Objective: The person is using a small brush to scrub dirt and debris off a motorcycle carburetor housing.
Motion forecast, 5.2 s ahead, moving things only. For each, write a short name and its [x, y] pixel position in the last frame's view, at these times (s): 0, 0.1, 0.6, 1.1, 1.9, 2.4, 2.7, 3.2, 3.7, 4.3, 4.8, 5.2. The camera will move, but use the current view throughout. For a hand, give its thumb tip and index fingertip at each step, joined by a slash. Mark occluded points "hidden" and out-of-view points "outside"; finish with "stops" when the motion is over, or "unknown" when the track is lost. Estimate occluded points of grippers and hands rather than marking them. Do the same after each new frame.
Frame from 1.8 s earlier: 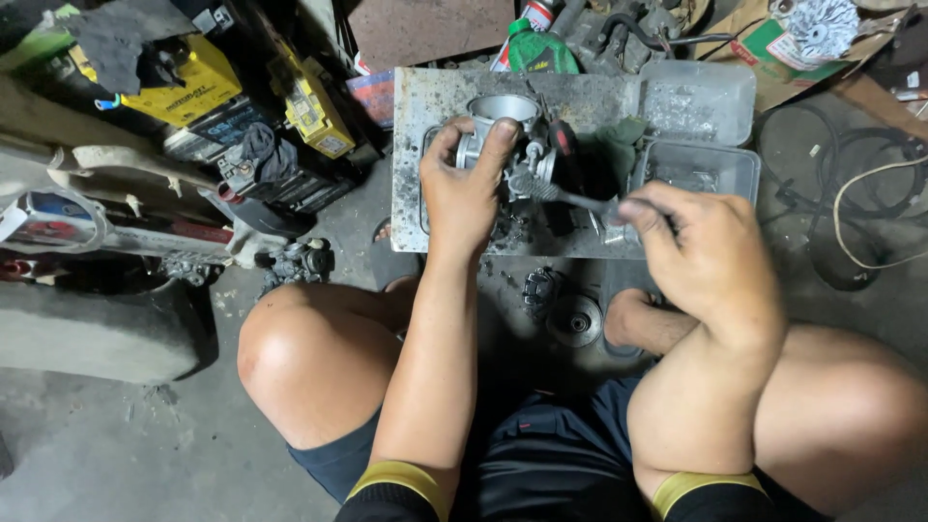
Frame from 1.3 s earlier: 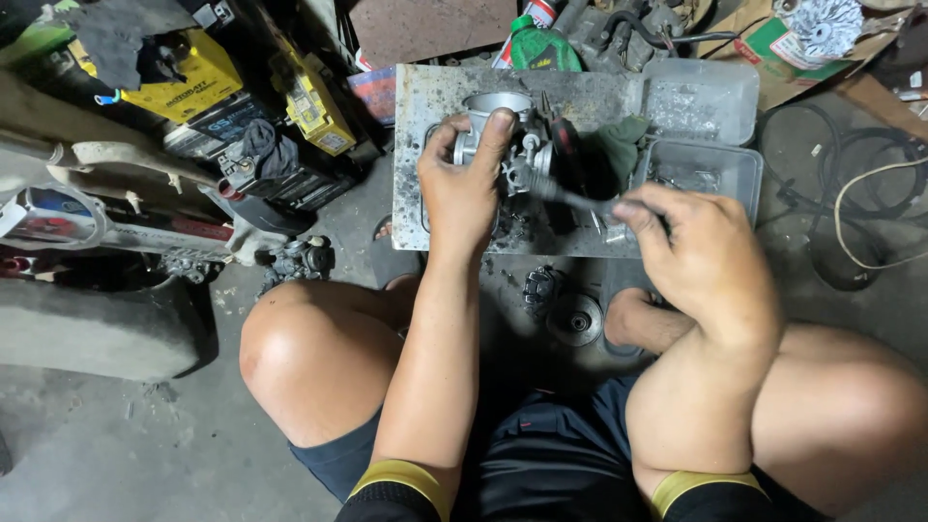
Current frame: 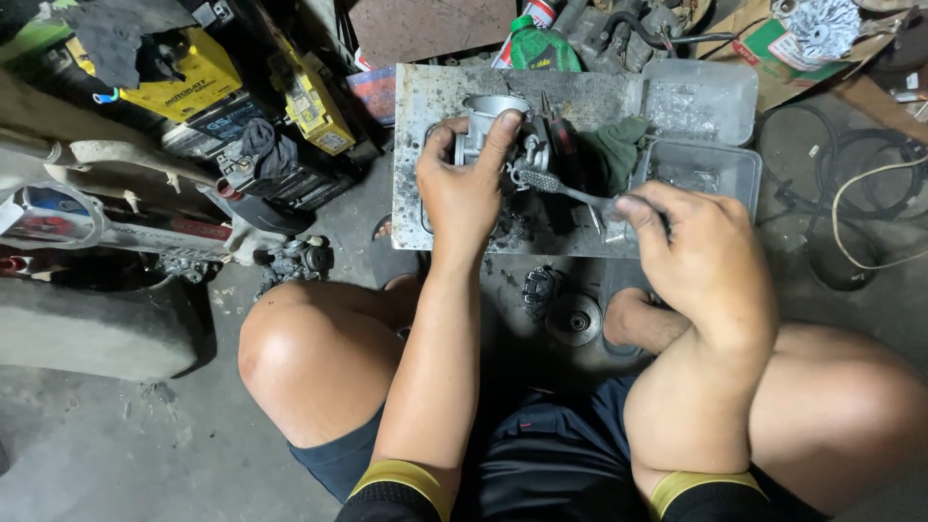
silver metal carburetor housing: [505, 145] [504, 145] [524, 153] [530, 163] [520, 172] [505, 169] [526, 177] [520, 175] [538, 178] [541, 172] [530, 162] [523, 157]
small gray toothbrush: [586, 197] [592, 207] [658, 116] [643, 124] [692, 124] [606, 183] [586, 186] [605, 185] [610, 166] [575, 173] [581, 149] [565, 158]
left hand: [506, 117]/[478, 132] [503, 120]/[474, 133] [497, 109]/[519, 120] [501, 117]/[528, 133] [476, 117]/[517, 130] [462, 126]/[506, 124] [489, 131]/[533, 134] [485, 131]/[528, 136] [490, 121]/[537, 134] [476, 115]/[491, 133] [459, 128]/[500, 111] [459, 133]/[474, 107]
right hand: [627, 203]/[624, 211] [630, 210]/[631, 225] [582, 160]/[587, 136] [562, 171]/[571, 168] [636, 160]/[625, 153] [618, 187]/[611, 176] [607, 193]/[596, 179] [623, 191]/[614, 181] [630, 170]/[621, 160] [593, 179]/[590, 163] [596, 157]/[598, 145] [574, 163]/[575, 148]

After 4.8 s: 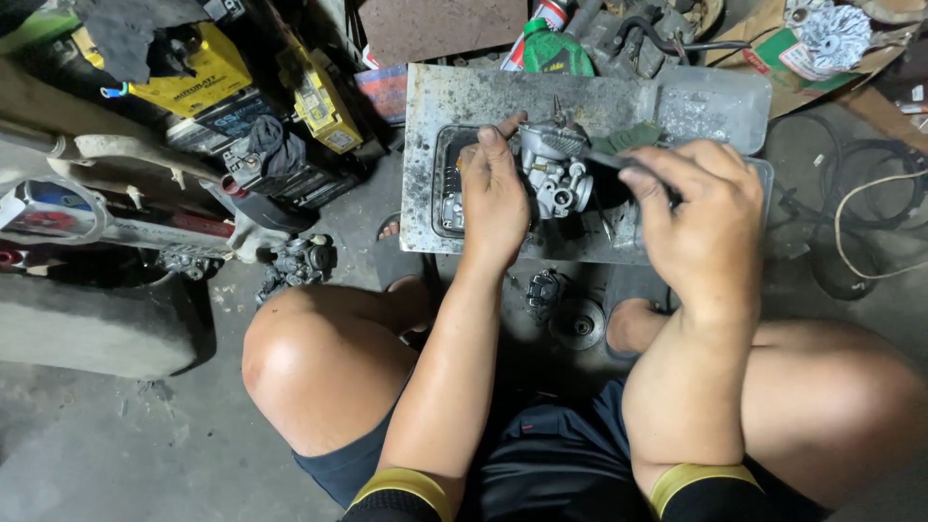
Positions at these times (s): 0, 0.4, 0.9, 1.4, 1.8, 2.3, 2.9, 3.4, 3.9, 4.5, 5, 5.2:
silver metal carburetor housing: [554, 170] [546, 164] [539, 158] [531, 153] [530, 151] [533, 155] [586, 154] [581, 168] [570, 172] [541, 163] [525, 154] [510, 151]
small gray toothbrush: [609, 158] [592, 167] [585, 159] [576, 183] [569, 182] [620, 175] [654, 113] [688, 137] [682, 154] [659, 128] [593, 184] [632, 173]
left hand: [485, 134]/[523, 116] [484, 139]/[496, 112] [488, 141]/[469, 101] [507, 152]/[439, 112] [516, 153]/[436, 113] [484, 148]/[421, 110] [481, 149]/[486, 95] [446, 129]/[460, 160] [502, 133]/[490, 94] [479, 128]/[531, 142] [466, 118]/[514, 147] [462, 129]/[507, 135]
right hand: [625, 167]/[626, 154] [600, 172]/[601, 156] [598, 167]/[600, 157] [585, 191]/[582, 179] [571, 183]/[567, 172] [580, 181]/[590, 172] [614, 151]/[636, 125] [631, 166]/[639, 132] [629, 174]/[630, 136] [643, 183]/[616, 128] [600, 177]/[609, 179] [642, 170]/[651, 172]

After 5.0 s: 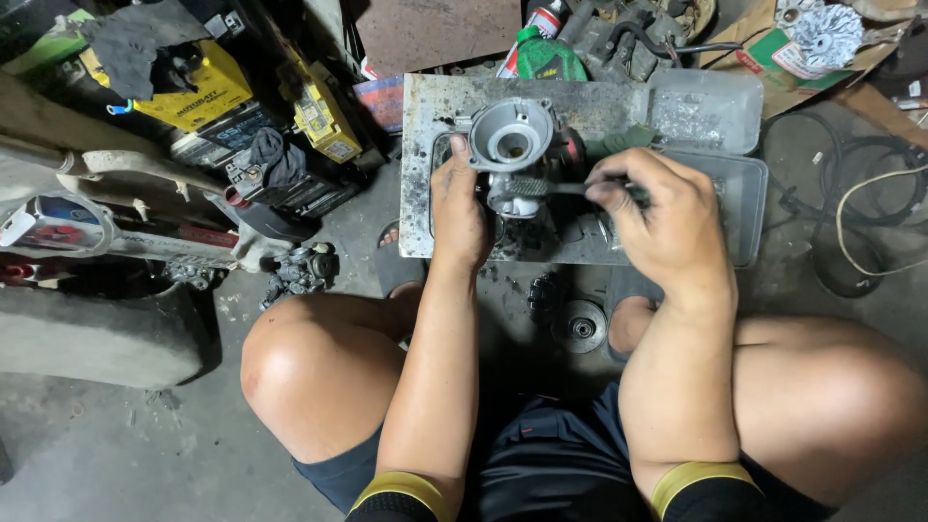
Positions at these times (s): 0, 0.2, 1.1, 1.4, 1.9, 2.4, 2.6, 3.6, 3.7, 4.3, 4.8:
silver metal carburetor housing: [515, 160] [500, 157] [528, 152] [537, 153] [541, 154] [543, 147] stops
small gray toothbrush: [580, 187] [619, 176] [576, 183] [583, 177] [591, 169] [587, 188] [595, 173] [599, 172] [595, 169] [605, 168] [587, 194]
left hand: [456, 126]/[504, 153] [452, 137]/[497, 141] [461, 140]/[475, 142] [476, 140]/[484, 130] [494, 144]/[491, 109] [538, 157]/[496, 119] [557, 161]/[501, 122] [565, 167]/[494, 129] [561, 165]/[484, 125] [559, 165]/[475, 128] [573, 170]/[496, 140]
right hand: [586, 180]/[596, 182] [628, 172]/[637, 174] [585, 178]/[604, 184] [598, 172]/[612, 183] [605, 165]/[616, 174] [595, 190]/[607, 194] [606, 178]/[622, 186] [622, 179]/[627, 183] [618, 176]/[622, 181] [626, 174]/[633, 179] [601, 198]/[604, 197]

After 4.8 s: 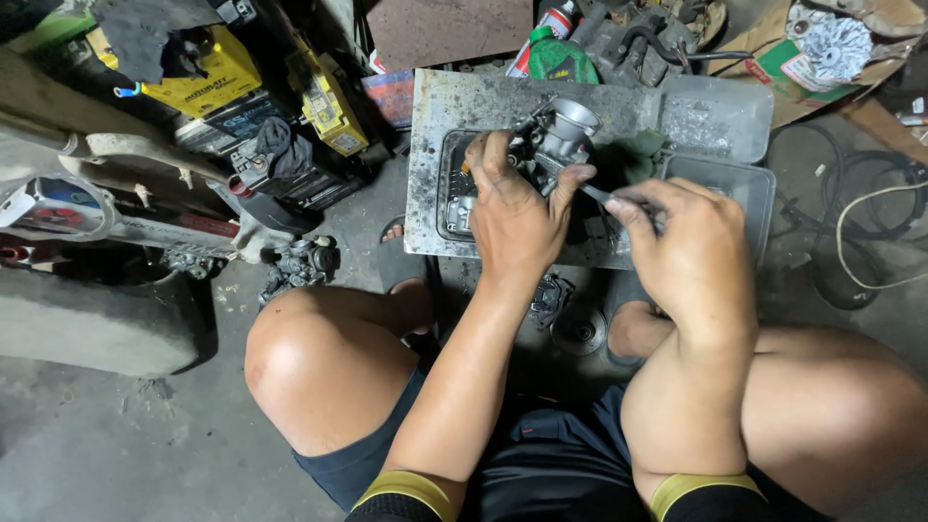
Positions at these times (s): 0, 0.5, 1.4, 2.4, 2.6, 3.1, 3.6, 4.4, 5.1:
silver metal carburetor housing: [555, 144] [562, 142] [557, 141] [554, 138] [553, 137] [552, 141] [527, 132] [495, 124] [492, 123]
small gray toothbrush: [600, 196] [613, 182] [601, 181] [604, 206] [603, 201] [590, 218] [576, 212] [561, 229] [565, 232]
left hand: [587, 171]/[511, 139] [590, 171]/[516, 139] [586, 170]/[506, 136] [572, 191]/[506, 158] [559, 199]/[493, 155] [544, 208]/[485, 157] [518, 202]/[451, 135] [486, 189]/[430, 155] [474, 193]/[424, 158]
right hand: [615, 201]/[617, 200] [628, 187]/[631, 187] [618, 186]/[618, 188] [616, 212]/[614, 209] [624, 212]/[620, 210] [606, 228]/[598, 222] [595, 223]/[593, 220] [578, 246]/[579, 244] [588, 249]/[584, 248]

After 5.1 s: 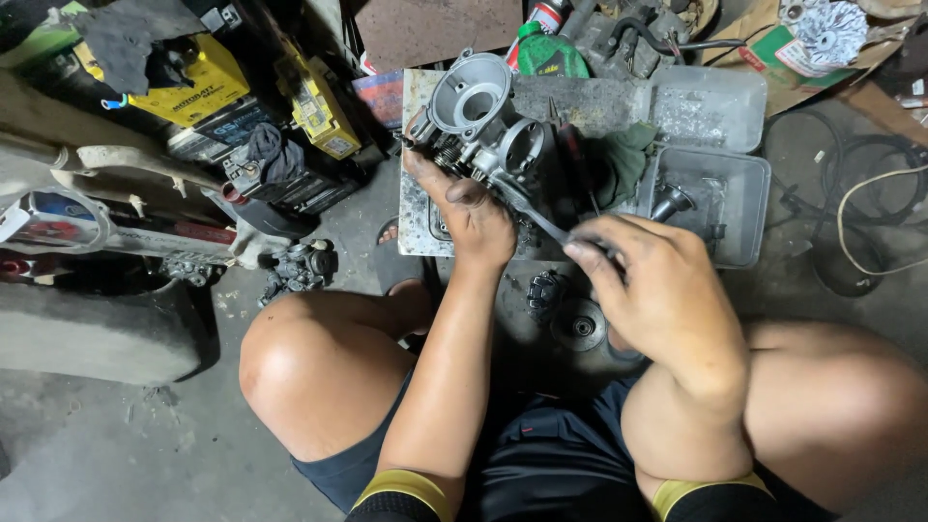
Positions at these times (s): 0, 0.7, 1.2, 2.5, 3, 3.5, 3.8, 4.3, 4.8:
silver metal carburetor housing: [477, 120] [481, 123] [492, 116] [495, 123] [503, 126] [504, 127] [497, 126] [504, 122] [507, 120]
small gray toothbrush: [551, 229] [559, 219] [568, 214] [586, 207] [585, 222] [590, 210] [605, 211] [603, 200] [617, 203]
left hand: [461, 191]/[411, 158] [459, 197]/[415, 166] [454, 179]/[414, 144] [438, 171]/[427, 121] [440, 167]/[443, 112] [438, 167]/[429, 116] [439, 167]/[425, 119] [454, 172]/[421, 117] [484, 166]/[427, 114]
right hand: [574, 245]/[571, 244] [583, 237]/[578, 237] [591, 228]/[586, 226] [616, 217]/[609, 205] [618, 232]/[607, 222] [615, 222]/[607, 213] [635, 228]/[632, 222] [629, 218]/[621, 210] [640, 223]/[642, 212]

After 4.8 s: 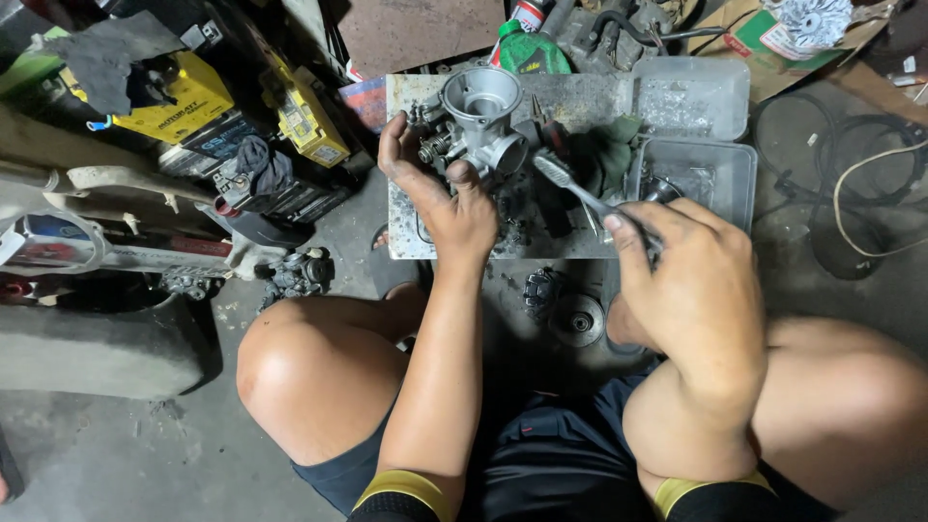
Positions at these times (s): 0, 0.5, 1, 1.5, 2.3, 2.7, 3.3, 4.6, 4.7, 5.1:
silver metal carburetor housing: [478, 125] [505, 133] [482, 127] [482, 132] [491, 141] [489, 136] [487, 137] [462, 131] stops
small gray toothbrush: [593, 202] [573, 207] [564, 222] [564, 215] [584, 203] [558, 202] [551, 207] [533, 205] [540, 198] [558, 183]
left hand: [456, 172]/[401, 122] [480, 181]/[421, 126] [427, 162]/[406, 125] [405, 153]/[419, 122] [409, 136]/[452, 125] [415, 160]/[429, 126] [411, 159]/[434, 127] [392, 174]/[413, 141] [393, 174]/[409, 142] [406, 154]/[405, 135]
right hand: [616, 221]/[618, 210] [587, 218]/[585, 212] [589, 233]/[583, 228] [585, 227]/[582, 216] [606, 220]/[615, 212] [575, 219]/[585, 217] [568, 224]/[582, 229] [557, 227]/[568, 234] [562, 216]/[574, 228] [582, 211]/[591, 213]

